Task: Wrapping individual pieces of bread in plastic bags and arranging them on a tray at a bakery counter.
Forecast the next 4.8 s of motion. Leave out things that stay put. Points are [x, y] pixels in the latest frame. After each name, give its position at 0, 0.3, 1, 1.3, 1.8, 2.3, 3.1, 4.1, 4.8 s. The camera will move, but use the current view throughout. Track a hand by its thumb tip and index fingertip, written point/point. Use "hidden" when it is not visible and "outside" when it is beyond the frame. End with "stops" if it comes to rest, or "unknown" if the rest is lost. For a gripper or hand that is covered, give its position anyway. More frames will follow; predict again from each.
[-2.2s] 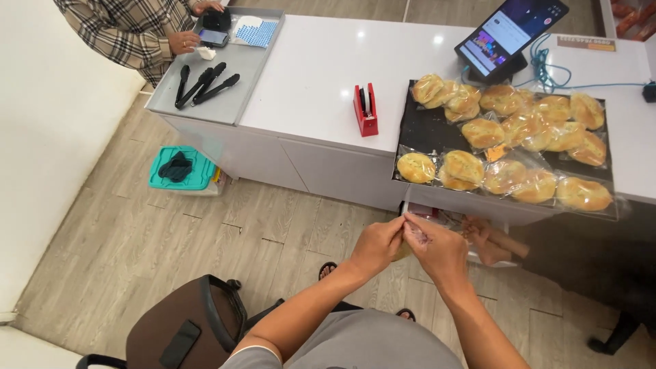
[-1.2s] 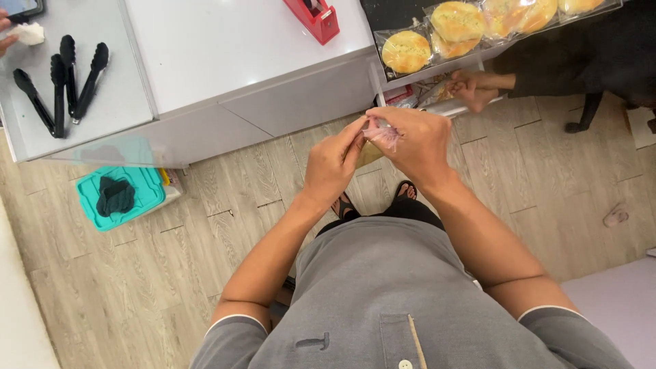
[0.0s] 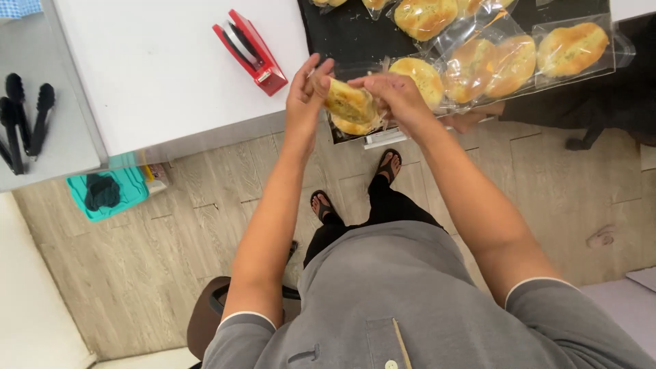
small oval bun in clear bag: [350, 101] [352, 67] [348, 84] [349, 81] [346, 58] [347, 23] stops
large oval bun in clear bag: [419, 80] [419, 80] [419, 80] [419, 80] [419, 80] [415, 82] [415, 82] [308, 123] [382, 123]
left hand: [326, 79]/[318, 56] [330, 67]/[330, 64] [332, 95]/[315, 94] [321, 103]/[302, 98] [313, 63]/[312, 54] [356, 147]/[361, 138] [392, 66]/[396, 67] [258, 96]/[281, 83] [367, 144]/[362, 95]
right hand: [365, 81]/[354, 87] [378, 56]/[368, 62] [360, 106]/[357, 84] [365, 79]/[356, 75] [359, 26]/[356, 34] [442, 83]/[458, 93] [436, 111]/[459, 53] [331, 113]/[336, 98] [432, 94]/[419, 93]

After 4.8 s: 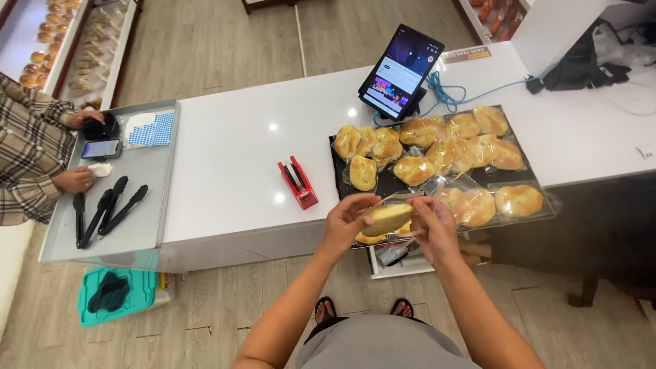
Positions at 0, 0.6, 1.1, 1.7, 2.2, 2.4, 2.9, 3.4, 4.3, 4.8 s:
large oval bun in clear bag: [386, 218] [410, 242] [367, 315] outside outside outside [324, 367] [412, 305] [446, 251] [347, 235]
left hand: [377, 218]/[374, 193] [377, 245]/[379, 239] [348, 279]/[351, 277] outside/[311, 352] outside/[302, 363] [294, 368]/[299, 357] [330, 315]/[334, 306] [391, 280]/[392, 275] [402, 232]/[396, 228] [341, 217]/[343, 215]
right hand: [418, 201]/[410, 201] [409, 223]/[405, 227] [382, 283]/[377, 276] [358, 335]/[352, 338] [394, 297]/[395, 293] unknown

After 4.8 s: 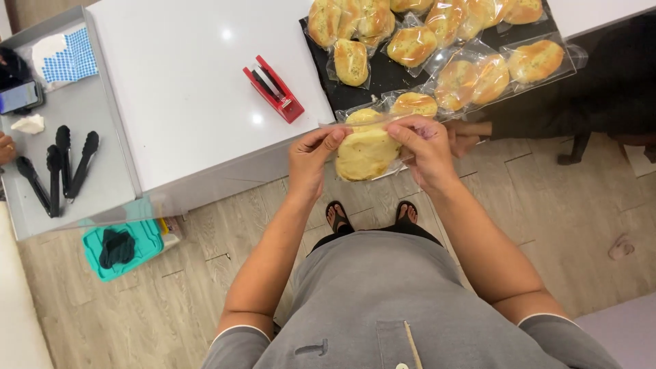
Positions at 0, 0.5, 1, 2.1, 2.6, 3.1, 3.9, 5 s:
large oval bun in clear bag: [367, 152] [367, 144] [373, 153] [349, 64] [386, 100] [368, 102] [372, 115] [378, 90]
left hand: [346, 129]/[346, 125] [340, 119]/[350, 114] [366, 132]/[377, 113] [372, 71]/[365, 64] [387, 72]/[349, 62] [353, 92]/[350, 95] [356, 119]/[352, 129] [369, 77]/[366, 66]
right hand: [391, 124]/[392, 123] [415, 121]/[417, 110] [382, 119]/[379, 110] [406, 86]/[402, 55] [402, 63]/[392, 68] [393, 78]/[390, 81] [395, 103]/[398, 106] [395, 71]/[395, 70]

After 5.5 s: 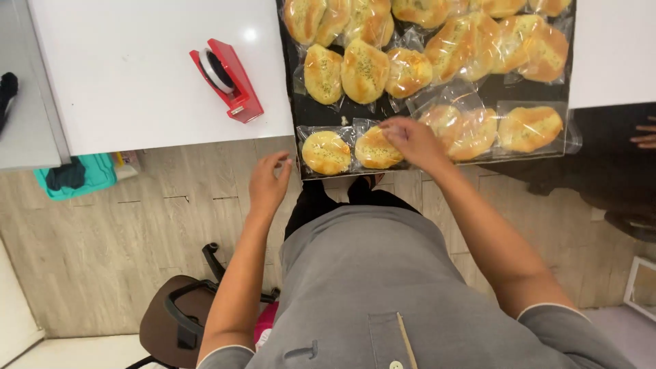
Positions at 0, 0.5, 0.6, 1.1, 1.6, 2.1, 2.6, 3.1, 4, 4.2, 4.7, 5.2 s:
round bun in clear bag: [326, 153] [326, 153] [326, 153] [326, 153] [326, 153] [326, 153] [326, 153] [320, 157] [340, 203] [322, 209] [256, 242] [236, 274]
left hand: [291, 162]/[291, 155] [383, 181]/[409, 192] [341, 197]/[352, 197] [253, 238]/[260, 232] [255, 254]/[264, 247] [286, 206]/[296, 199] [318, 156]/[315, 121] [315, 158]/[308, 137] [323, 189]/[329, 171] [307, 189]/[318, 178] [237, 225]/[243, 213] [231, 260]/[242, 243]
right hand: [385, 133]/[380, 126] [349, 114]/[312, 84] [339, 151]/[314, 132] [253, 199]/[198, 206] [306, 238]/[300, 222] [455, 233]/[462, 213] [445, 149]/[451, 148] [411, 181]/[411, 169] [348, 195]/[350, 174] [331, 209]/[334, 197] [315, 218]/[293, 211] [311, 200]/[296, 166]

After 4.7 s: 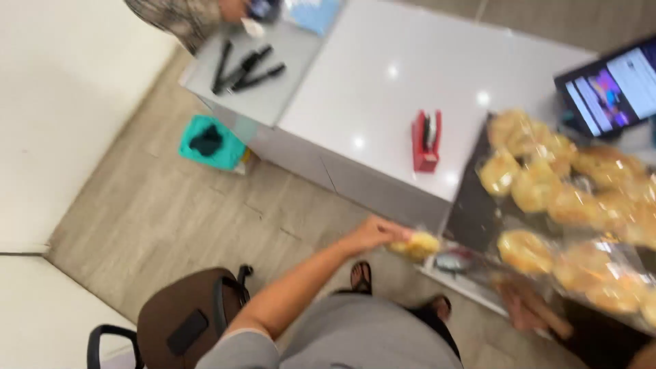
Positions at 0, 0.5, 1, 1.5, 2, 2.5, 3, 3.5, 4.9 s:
round bun in clear bag: [415, 244] [419, 248] [495, 305] [509, 355] [501, 362] outside [413, 261] [401, 224] [539, 222]
left hand: [402, 225]/[406, 220] [413, 237]/[420, 233] [482, 275]/[486, 273] [480, 329]/[482, 324] [479, 328]/[481, 319] [510, 346]/[521, 344] [404, 248]/[411, 247] [401, 197]/[411, 205] [525, 196]/[510, 176]
right hand: [457, 263]/[439, 246] [499, 235]/[490, 207] [590, 262]/[607, 234] [555, 350]/[528, 313] outside [533, 362]/[529, 346] [443, 264]/[445, 257] [428, 227]/[432, 235] [553, 227]/[537, 220]

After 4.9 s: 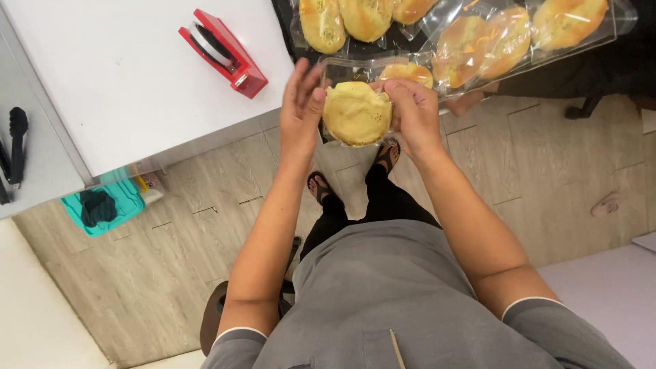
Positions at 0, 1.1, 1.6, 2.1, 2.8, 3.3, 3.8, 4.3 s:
round bun in clear bag: [357, 113] [399, 64] [380, 75] [281, 79] [312, 100] [297, 25] [340, 54] [324, 70]
left hand: [324, 91]/[303, 64] [375, 25]/[376, 10] [377, 37]/[386, 19] [251, 48]/[266, 40] [281, 62]/[294, 60] [294, 21]/[299, 3] [310, 29]/[276, 8] [305, 67]/[301, 67]
right hand: [385, 83]/[369, 86] [444, 3]/outside [383, 33]/[380, 19] [387, 9]/[383, 13] [388, 38]/[390, 47] [311, 56]/[329, 3] [363, 21]/[350, 25] [353, 53]/[350, 61]

